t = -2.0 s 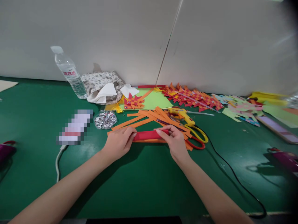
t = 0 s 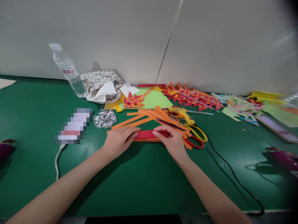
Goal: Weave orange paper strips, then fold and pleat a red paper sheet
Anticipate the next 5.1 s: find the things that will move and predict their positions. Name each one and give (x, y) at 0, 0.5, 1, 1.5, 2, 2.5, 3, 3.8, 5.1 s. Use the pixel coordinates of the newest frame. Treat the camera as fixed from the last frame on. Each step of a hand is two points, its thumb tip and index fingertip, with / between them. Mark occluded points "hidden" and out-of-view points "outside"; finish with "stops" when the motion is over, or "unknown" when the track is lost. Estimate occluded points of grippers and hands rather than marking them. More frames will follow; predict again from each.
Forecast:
folded red paper sheet: (144, 134) (145, 135) (144, 136) (144, 136) (144, 136) (144, 138) (143, 141) (144, 144) (146, 147)
left hand: (135, 133)/(139, 130) (136, 133)/(138, 133) (136, 133)/(138, 133) (136, 133)/(138, 134) (135, 133)/(138, 134) (137, 137)/(139, 138) (141, 138)/(140, 140) (144, 139)/(143, 141) (145, 143)/(144, 145)
right hand: (154, 132)/(155, 132) (154, 132)/(155, 133) (153, 132)/(155, 132) (153, 133)/(156, 130) (154, 132)/(158, 129) (155, 131)/(162, 124) (155, 129)/(156, 131) (147, 138)/(153, 154) (167, 125)/(161, 144)

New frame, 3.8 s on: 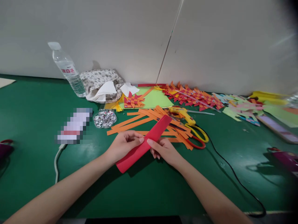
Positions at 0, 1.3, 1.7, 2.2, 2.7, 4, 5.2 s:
folded red paper sheet: (145, 144) (147, 147) (147, 149) (145, 144) (155, 133) (166, 128) (176, 129)
right hand: (148, 138)/(153, 154) (168, 125)/(161, 144) (172, 125)/(165, 139) (151, 135)/(153, 152) (154, 131)/(154, 145) (156, 129)/(157, 146) (145, 141)/(147, 151)

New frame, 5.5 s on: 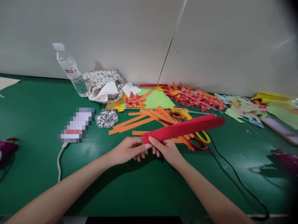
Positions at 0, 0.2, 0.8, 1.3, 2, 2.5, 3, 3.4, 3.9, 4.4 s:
folded red paper sheet: (180, 129) (180, 130) (174, 135) (167, 137) (158, 138) (159, 133) (153, 131) (147, 139) stops
left hand: (151, 146)/(147, 153) (150, 144)/(146, 152) (149, 149)/(141, 157) (144, 154)/(132, 162) (140, 153)/(128, 162) (145, 144)/(144, 131) (138, 134)/(142, 132) (140, 138)/(142, 136) (140, 140)/(140, 138) (139, 139)/(139, 139)
right hand: (149, 137)/(153, 150) (149, 138)/(151, 150) (153, 138)/(153, 156) (160, 132)/(164, 154) (189, 123)/(177, 142) (183, 122)/(173, 136) (166, 130)/(175, 117) (153, 137)/(149, 138) (155, 137)/(150, 140) (150, 138)/(152, 138)

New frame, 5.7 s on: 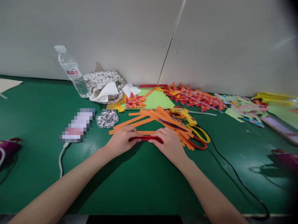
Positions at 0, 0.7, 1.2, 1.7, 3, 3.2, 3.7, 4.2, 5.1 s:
left hand: (139, 139)/(142, 138) (138, 138)/(142, 140) (140, 137)/(143, 138) (140, 137)/(142, 139) (139, 133)/(140, 131) (138, 133)/(139, 132) (138, 132)/(139, 129) (138, 135)/(138, 133) (140, 139)/(141, 138)
right hand: (150, 140)/(152, 139) (149, 139)/(153, 141) (149, 138)/(150, 140) (150, 139)/(151, 140) (154, 134)/(153, 137) (153, 134)/(153, 136) (155, 133)/(154, 135) (154, 134)/(154, 137) (152, 137)/(150, 141)

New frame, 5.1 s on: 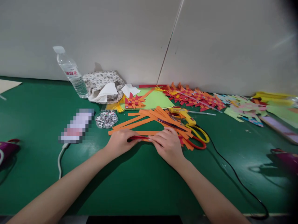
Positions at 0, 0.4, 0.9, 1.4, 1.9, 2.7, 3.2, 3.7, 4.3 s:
folded red paper sheet: (147, 139) (145, 139) (146, 136) (145, 136) (145, 140) (139, 141) (139, 140) stops
right hand: (151, 138)/(149, 141) (150, 139)/(149, 143) (151, 137)/(150, 132) (152, 136)/(153, 140) (147, 140)/(148, 138) (147, 141)/(148, 142) (151, 139)/(155, 140) (150, 138)/(153, 131) (157, 134)/(153, 130)

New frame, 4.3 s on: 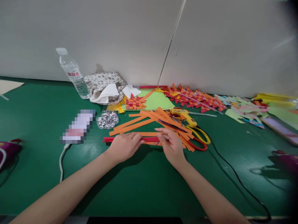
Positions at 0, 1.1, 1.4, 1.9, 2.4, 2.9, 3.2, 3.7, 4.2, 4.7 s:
folded red paper sheet: (141, 139) (142, 138) (142, 139) (144, 137) (149, 134) (155, 136) (161, 131) (163, 133) (165, 134) (170, 137)
left hand: (143, 140)/(137, 141) (143, 140)/(138, 140) (142, 140)/(138, 142) (140, 138)/(138, 138) (141, 138)/(140, 136) (143, 140)/(142, 141) (140, 135)/(139, 133) (142, 139)/(143, 137) (144, 139)/(146, 136) (144, 139)/(146, 140)
right hand: (157, 135)/(154, 131) (153, 139)/(155, 130) (153, 140)/(161, 125) (156, 135)/(164, 122) (157, 133)/(163, 121) (150, 137)/(154, 125) (161, 129)/(166, 124) (156, 134)/(156, 129) (158, 133)/(155, 124) (152, 138)/(152, 133)

